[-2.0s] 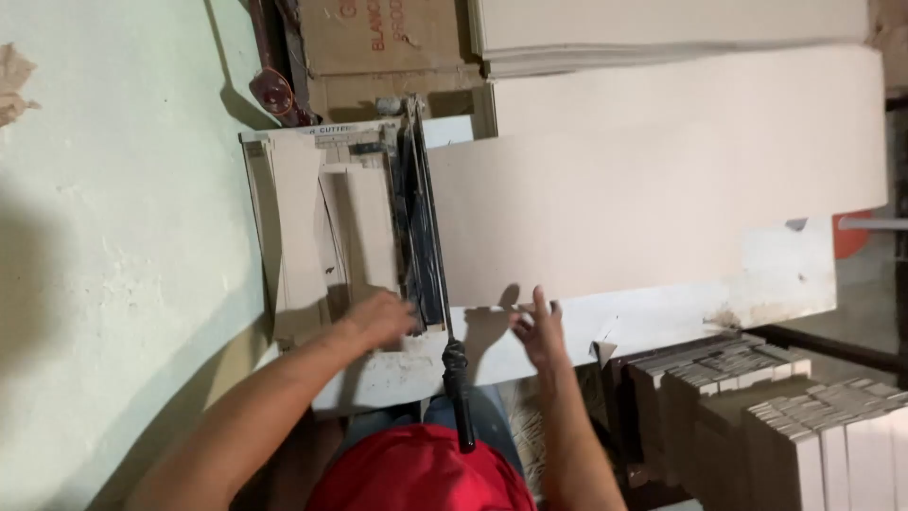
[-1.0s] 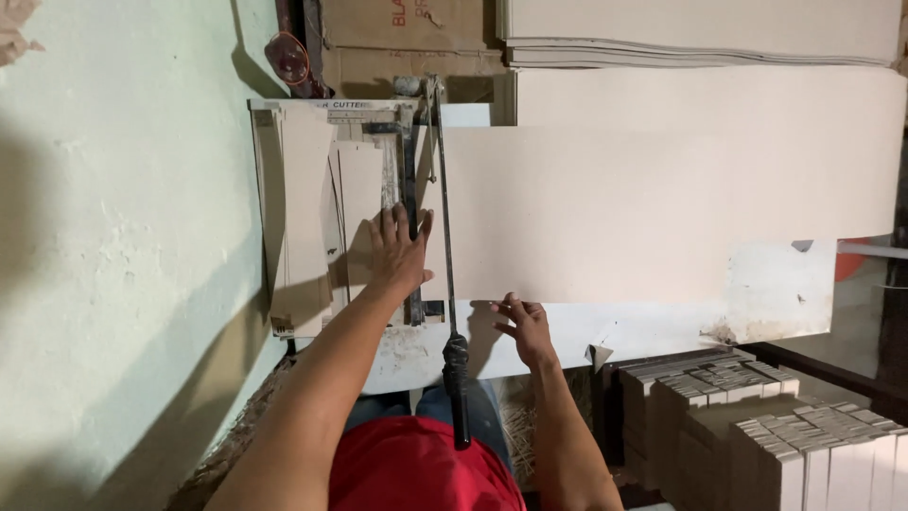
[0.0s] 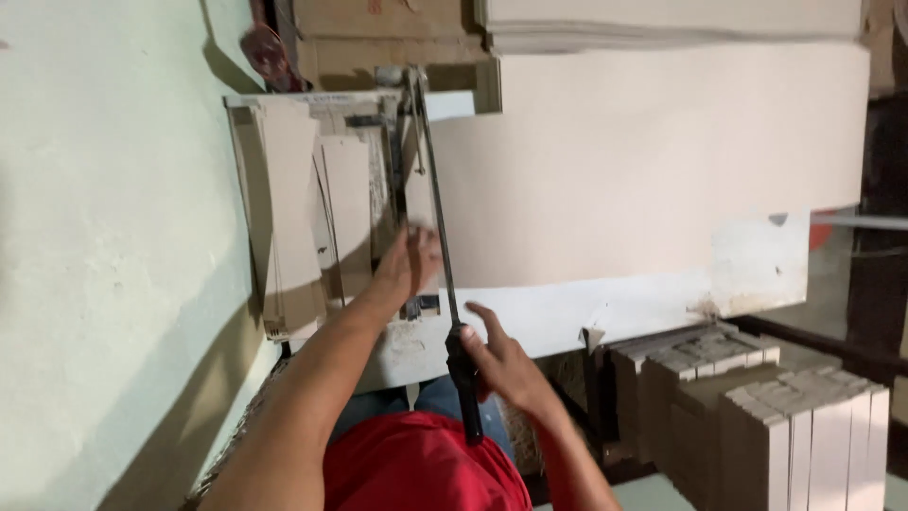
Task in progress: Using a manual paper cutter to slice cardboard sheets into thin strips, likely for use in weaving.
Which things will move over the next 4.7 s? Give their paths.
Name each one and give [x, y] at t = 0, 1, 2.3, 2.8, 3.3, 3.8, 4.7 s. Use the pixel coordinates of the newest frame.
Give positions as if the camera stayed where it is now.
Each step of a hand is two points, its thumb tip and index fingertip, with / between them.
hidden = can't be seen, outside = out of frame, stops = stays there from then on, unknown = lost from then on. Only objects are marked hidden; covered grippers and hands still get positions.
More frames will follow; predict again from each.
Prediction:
paper cutter blade arm with black handle: [445, 263] [446, 262] [446, 262] [439, 252] [446, 269] [446, 269] [436, 233]
beige cardboard sheet: [575, 196] [572, 187] [563, 198] [570, 198] [570, 198] [563, 214] [560, 192]
thin cardboard strip: [418, 199] [358, 206] [349, 196] [349, 196] [349, 196] hidden hidden
thin cardboard strip: hidden hidden hidden hidden [422, 208] [350, 203] [345, 195]
left hand: [427, 275]/[429, 238] [367, 301]/[370, 297] [438, 258]/[422, 205] [415, 266]/[415, 201] [439, 287]/[439, 274] [392, 275]/[395, 262] [421, 270]/[415, 205]
right hand: [462, 328]/[466, 307] [448, 185]/[430, 187] [515, 275]/[508, 286] [439, 362]/[455, 318] [484, 318]/[482, 309] [520, 290]/[518, 306] [444, 344]/[457, 309]

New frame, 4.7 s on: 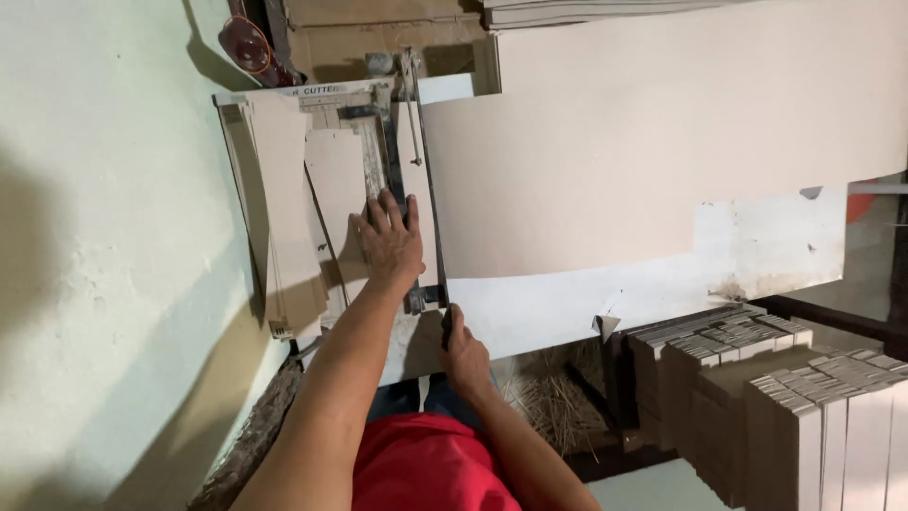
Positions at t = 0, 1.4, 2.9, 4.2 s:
paper cutter blade arm with black handle: [434, 227] [441, 261] stops
beige cardboard sheet: [562, 180] [782, 354] [547, 204] [554, 184]
left hand: [419, 267]/[410, 200] [391, 257]/[354, 230] [406, 316]/[402, 282] [403, 235]/[420, 229]
right hand: [446, 341]/[458, 305] outside [490, 291]/[490, 295] [477, 317]/[481, 303]

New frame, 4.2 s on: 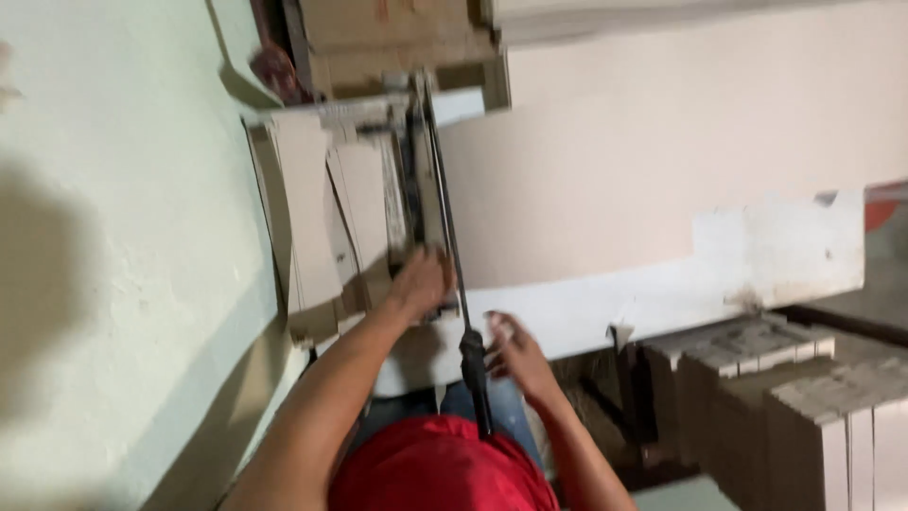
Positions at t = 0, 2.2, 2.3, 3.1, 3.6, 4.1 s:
paper cutter blade arm with black handle: [455, 263] [455, 263] [455, 263] [455, 258] [448, 242] [454, 260]
beige cardboard sheet: [563, 189] [564, 194] [564, 202] [541, 191] stops
thin cardboard strip: hidden [385, 219] [358, 215] stops
left hand: [418, 243]/[434, 237] [430, 313]/[422, 310] [403, 304]/[401, 297] [436, 275]/[426, 201] [431, 270]/[426, 202] [434, 252]/[448, 250]
right hand: [492, 320]/[496, 306] [548, 262]/[556, 279] [551, 272]/[546, 282] [454, 340]/[474, 309] [450, 343]/[466, 322] [472, 289]/[473, 290]

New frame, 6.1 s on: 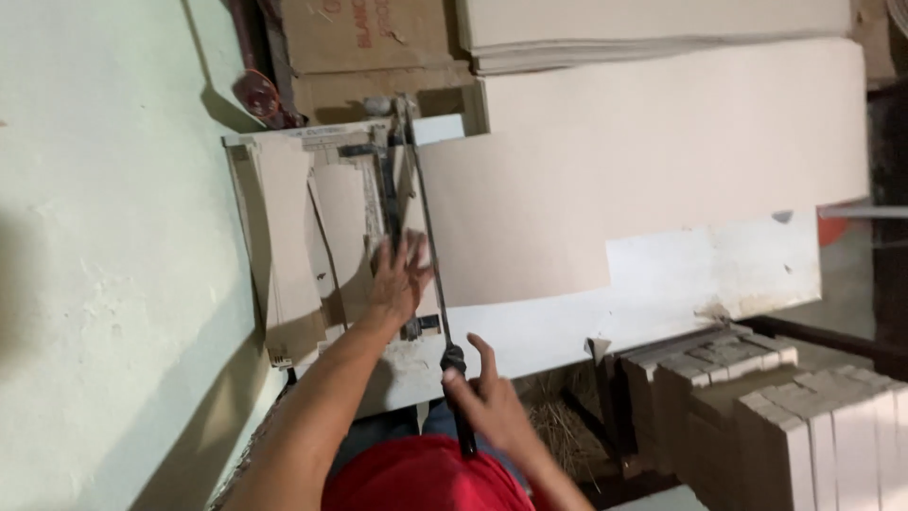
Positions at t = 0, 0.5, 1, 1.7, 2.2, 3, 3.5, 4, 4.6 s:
beige cardboard sheet: [514, 216] [518, 241] [500, 226] [505, 222] [506, 224] [489, 223] [489, 223] [489, 223] [490, 251]
thin cardboard strip: [413, 220] [350, 241] [345, 231] [345, 231] hidden hidden hidden hidden hidden
thin cardboard strip: hidden hidden hidden hidden [389, 236] [344, 235] [344, 235] [344, 235] hidden
thin cardboard strip: hidden hidden hidden hidden hidden hidden hidden [415, 233] [330, 243]
left hand: [416, 300]/[423, 266] [377, 322]/[381, 320] [422, 301]/[409, 239] [415, 303]/[412, 235] [419, 321]/[406, 331] [416, 299]/[408, 234] [417, 301]/[409, 233] [436, 297]/[433, 253] [374, 325]/[387, 310]
right hand: [447, 373]/[460, 343] [526, 313]/[526, 325] [487, 309]/[482, 326] [437, 380]/[456, 343] [518, 299]/[525, 307] [458, 335]/[465, 336] [437, 378]/[451, 342] [448, 383]/[464, 348] [511, 323]/[512, 327]

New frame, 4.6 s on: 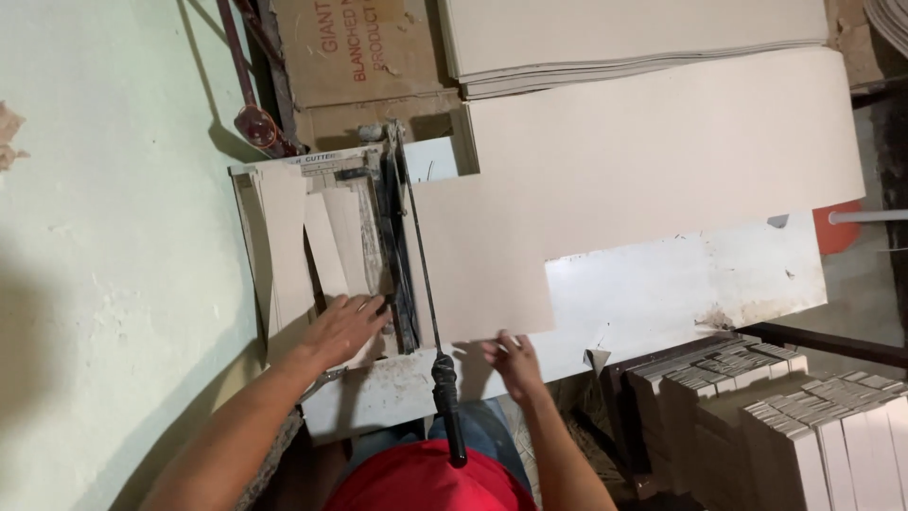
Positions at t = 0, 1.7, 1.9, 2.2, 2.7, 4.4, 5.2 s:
beige cardboard sheet: [478, 257] [479, 238] [478, 241] [472, 267] [455, 238] [463, 237] [442, 240]
thin cardboard strip: hidden [409, 252] [358, 258] [331, 249] hidden hidden hidden
thin cardboard strip: hidden hidden hidden hidden hidden [404, 248] [347, 242]
left hand: [369, 332]/[381, 317] [405, 301]/[409, 297] [403, 349]/[406, 344] [371, 296]/[345, 258] [401, 264]/[389, 228] [413, 293]/[417, 295] [414, 307]/[397, 253]
right hand: [503, 327]/[505, 332] [475, 345]/[479, 346] [501, 308]/[510, 317] [499, 340]/[498, 347] [479, 310]/[475, 319] [468, 344]/[466, 345] [460, 311]/[455, 330]

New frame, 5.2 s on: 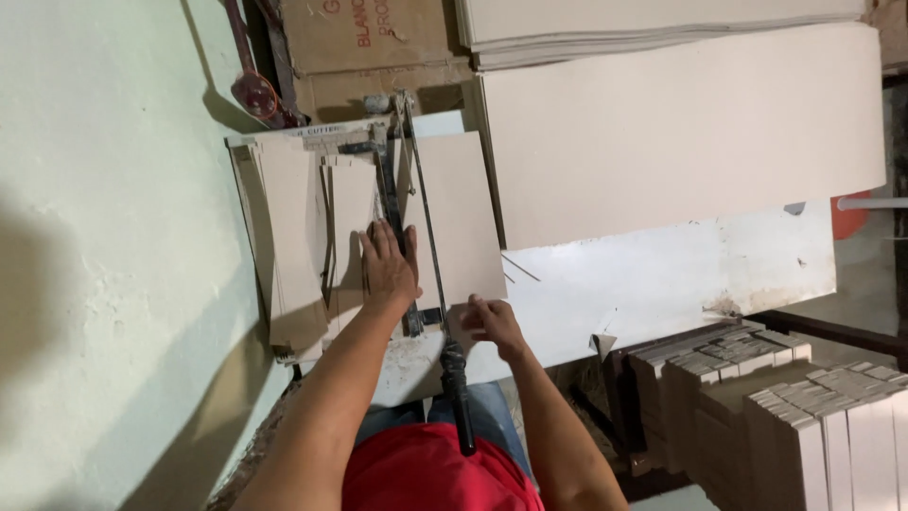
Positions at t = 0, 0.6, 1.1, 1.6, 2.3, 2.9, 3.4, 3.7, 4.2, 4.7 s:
paper cutter blade arm with black handle: [437, 277] [433, 258] [435, 272] [437, 285] [437, 285] [437, 285] [435, 256] [443, 272] [438, 278] [438, 278]
beige cardboard sheet: [453, 220] [460, 220] [460, 220] [458, 218] [445, 245] [441, 221] [453, 221] [453, 221] [451, 213] [469, 213]
thin cardboard strip: hidden hidden [411, 218] [401, 247] [351, 238] [347, 230] hidden hidden hidden hidden
thin cardboard strip: hidden hidden hidden hidden hidden hidden hidden [419, 220] [364, 236] [334, 242]
left hand: [424, 290]/[406, 234] [418, 292]/[411, 228] [428, 284]/[418, 238] [407, 333]/[412, 331] [363, 346]/[367, 342] [420, 277]/[397, 239] [420, 283]/[409, 212] [424, 276]/[431, 229] [402, 330]/[396, 329] [373, 246]/[332, 204]
right hand: [470, 295]/[464, 313] [443, 367]/[455, 329] [440, 380]/[460, 333] [481, 281]/[503, 282] [482, 309]/[486, 296] [478, 292]/[485, 272] [446, 374]/[457, 332] [441, 383]/[471, 332] [448, 275]/[484, 264] [483, 267]/[491, 250]

